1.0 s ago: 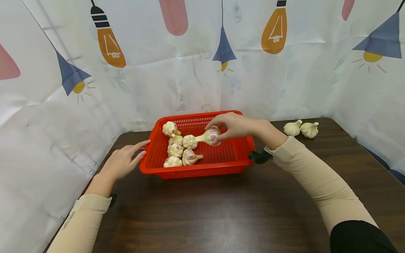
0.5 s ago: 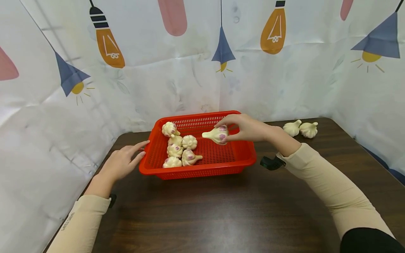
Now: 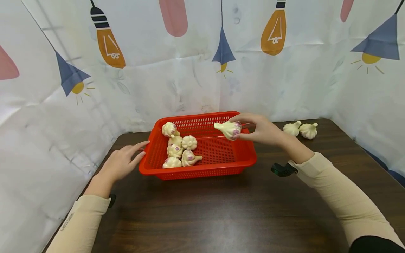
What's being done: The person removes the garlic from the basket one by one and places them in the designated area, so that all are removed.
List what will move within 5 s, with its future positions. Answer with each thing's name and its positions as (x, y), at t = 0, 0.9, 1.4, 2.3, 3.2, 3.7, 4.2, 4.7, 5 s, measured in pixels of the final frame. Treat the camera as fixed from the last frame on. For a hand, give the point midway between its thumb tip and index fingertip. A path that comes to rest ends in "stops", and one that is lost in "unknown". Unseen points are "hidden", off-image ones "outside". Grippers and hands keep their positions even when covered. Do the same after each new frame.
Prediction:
white garlic bulb with purple streaks: (231, 129) (256, 122) (271, 121) (297, 115) (322, 112) (340, 114) (338, 121) (331, 128) (326, 129)
right hand: (228, 130) (256, 124) (270, 123) (298, 116) (322, 111) (338, 113) (336, 120) (330, 127) (329, 129)

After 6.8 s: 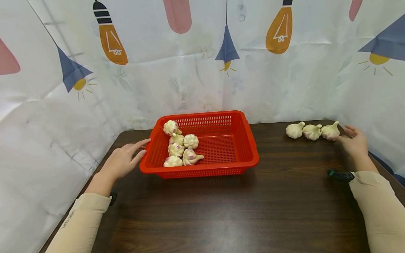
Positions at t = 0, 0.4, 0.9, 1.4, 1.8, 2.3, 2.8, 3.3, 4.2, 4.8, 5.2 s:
right hand: (338, 129) (339, 122) (329, 114) (306, 113) (284, 117) (253, 124) (222, 132) (199, 149) (182, 156) stops

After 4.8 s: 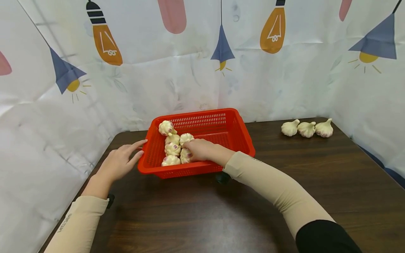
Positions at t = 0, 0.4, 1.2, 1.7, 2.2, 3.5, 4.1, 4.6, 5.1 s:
white garlic bulb with purple streaks: (186, 155) (187, 155) (186, 148) (190, 142) (202, 139) (240, 127) (268, 124) (281, 129) (291, 135)
right hand: (178, 156) (178, 157) (177, 149) (185, 143) (197, 139) (237, 127) (265, 124) (278, 129) (285, 133)

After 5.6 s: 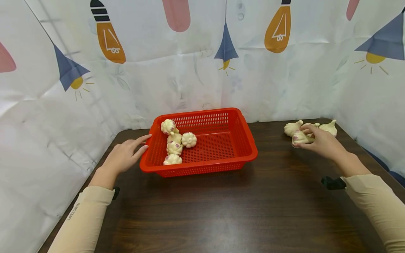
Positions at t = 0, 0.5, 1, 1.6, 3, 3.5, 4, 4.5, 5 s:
right hand: (294, 138) (295, 140) (293, 140) (290, 139) (294, 138) (296, 130) (280, 119) (257, 113) (236, 103)

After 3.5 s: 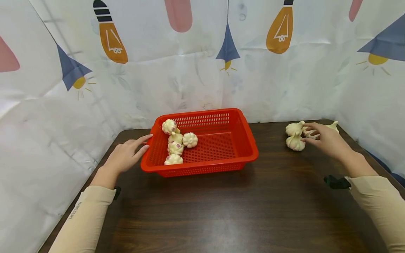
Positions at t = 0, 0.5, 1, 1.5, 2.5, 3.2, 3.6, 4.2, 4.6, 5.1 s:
white garlic bulb with purple streaks: (190, 140) (190, 140) (190, 140) (190, 140) (190, 140) (190, 140) (189, 142) (198, 143) (198, 143) (200, 137)
right hand: (297, 131) (281, 120) (258, 113) (237, 103) (190, 117) (179, 136) (178, 144) (185, 145) (185, 144) (188, 140)

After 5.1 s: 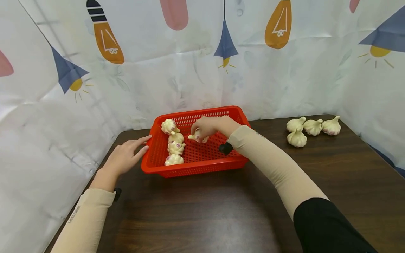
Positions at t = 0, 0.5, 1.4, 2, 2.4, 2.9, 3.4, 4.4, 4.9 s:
white garlic bulb with purple streaks: (200, 136) (199, 132) (209, 127) (222, 125) (233, 125) (250, 127) (269, 125) (291, 126) (310, 127)
right hand: (188, 139) (189, 137) (202, 133) (217, 130) (228, 131) (245, 131) (264, 126) (286, 128) (306, 129)

